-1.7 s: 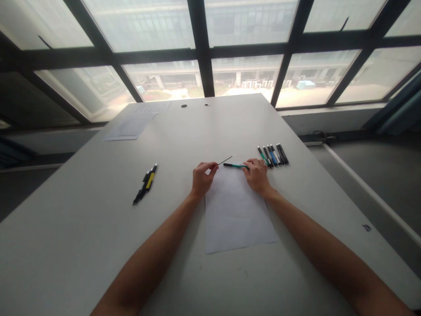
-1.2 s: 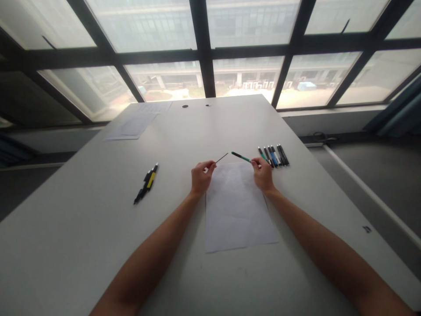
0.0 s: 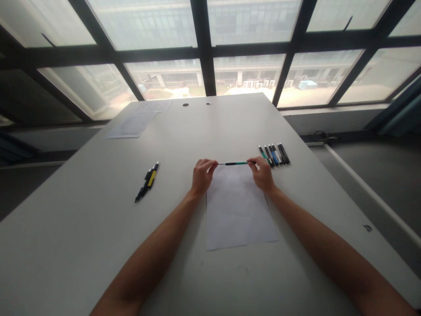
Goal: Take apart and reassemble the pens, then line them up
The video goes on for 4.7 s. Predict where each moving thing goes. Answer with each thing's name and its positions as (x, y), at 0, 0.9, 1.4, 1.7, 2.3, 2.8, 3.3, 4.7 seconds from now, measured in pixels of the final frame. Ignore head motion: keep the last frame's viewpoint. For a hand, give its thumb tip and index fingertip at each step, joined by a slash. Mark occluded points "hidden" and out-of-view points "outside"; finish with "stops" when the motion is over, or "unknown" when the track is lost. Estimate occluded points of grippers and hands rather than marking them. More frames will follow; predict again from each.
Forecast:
green pen with black grip: (239, 163) (234, 168) (234, 168) (233, 167) (235, 165) (233, 167) (234, 168) (237, 172)
left hand: (217, 164)/(219, 164) (220, 166)/(218, 168) (222, 168)/(219, 167) (219, 165)/(218, 168) (219, 165)/(217, 164) (220, 167)/(218, 164) (222, 168)/(220, 166) (225, 172)/(223, 170)
right hand: (250, 162)/(247, 162) (242, 170)/(240, 169) (242, 169)/(240, 169) (243, 168)/(240, 168) (245, 167)/(242, 166) (242, 169)/(241, 169) (242, 169)/(241, 170) (238, 173)/(241, 173)

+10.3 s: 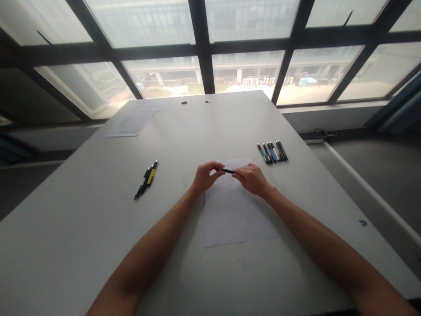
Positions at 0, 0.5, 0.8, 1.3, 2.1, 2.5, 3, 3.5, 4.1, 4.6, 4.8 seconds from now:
green pen with black grip: (236, 173) (243, 168) (254, 162) (252, 164) (239, 171) (242, 167) (256, 149) stops
yellow pen with black grip: (152, 175) (152, 175) (152, 175) (152, 175) (152, 175) (152, 175) (152, 175) (152, 175) (153, 171) (155, 167) (180, 161)
left hand: (226, 172)/(224, 169) (226, 172)/(224, 170) (219, 165)/(221, 163) (220, 170)/(222, 168) (242, 192)/(245, 183) (237, 184)/(238, 170) (230, 174)/(232, 166) (224, 169)/(228, 164) (159, 165)/(153, 164) (161, 164)/(158, 164) (177, 149)/(176, 150)
right hand: (233, 175)/(232, 175) (238, 166)/(233, 163) (244, 160)/(247, 163) (242, 165)/(245, 169) (237, 173)/(233, 160) (244, 166)/(237, 155) (256, 151)/(256, 149) (254, 152)/(254, 151) (248, 160)/(244, 160) stops

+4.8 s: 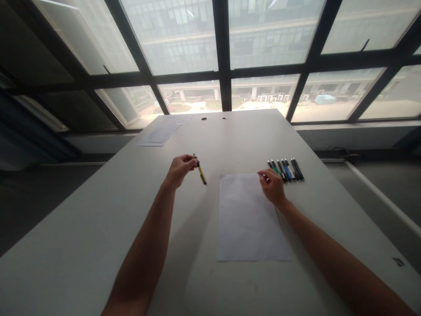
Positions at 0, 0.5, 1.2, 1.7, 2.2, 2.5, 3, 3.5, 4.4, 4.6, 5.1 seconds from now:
yellow pen with black grip: (201, 171) (248, 174) stops
left hand: (198, 160)/(197, 161) (235, 174)/(231, 170) (230, 173)/(229, 170) (231, 172)/(230, 173) (230, 172)/(230, 176) (230, 171)/(230, 178) (229, 170)/(228, 180) (229, 170)/(228, 183) (228, 170)/(226, 186) (228, 169)/(233, 174) (233, 175)/(233, 172)

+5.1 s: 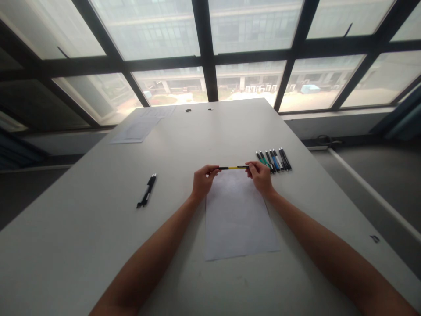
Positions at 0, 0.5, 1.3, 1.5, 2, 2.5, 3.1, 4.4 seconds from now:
left hand: (219, 170)/(219, 167) (218, 169)/(219, 167) (221, 170)/(220, 165) (220, 170)/(219, 169) (222, 171)/(218, 162) (218, 167)/(219, 178) (220, 169)/(219, 180) (219, 168)/(220, 174)

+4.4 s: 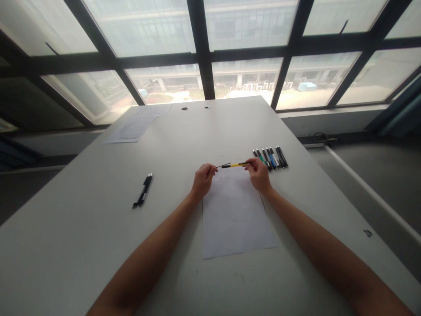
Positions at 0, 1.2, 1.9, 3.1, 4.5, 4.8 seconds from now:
thin pen refill with tip: (222, 165) (229, 172) stops
left hand: (215, 167)/(217, 173) (223, 173)/(220, 172) (225, 177)/(222, 176) (220, 170)/(222, 168) (217, 169)/(219, 167) (222, 172)/(222, 170)
right hand: (247, 164)/(246, 162) (241, 168)/(240, 172) (239, 170)/(237, 174) stops

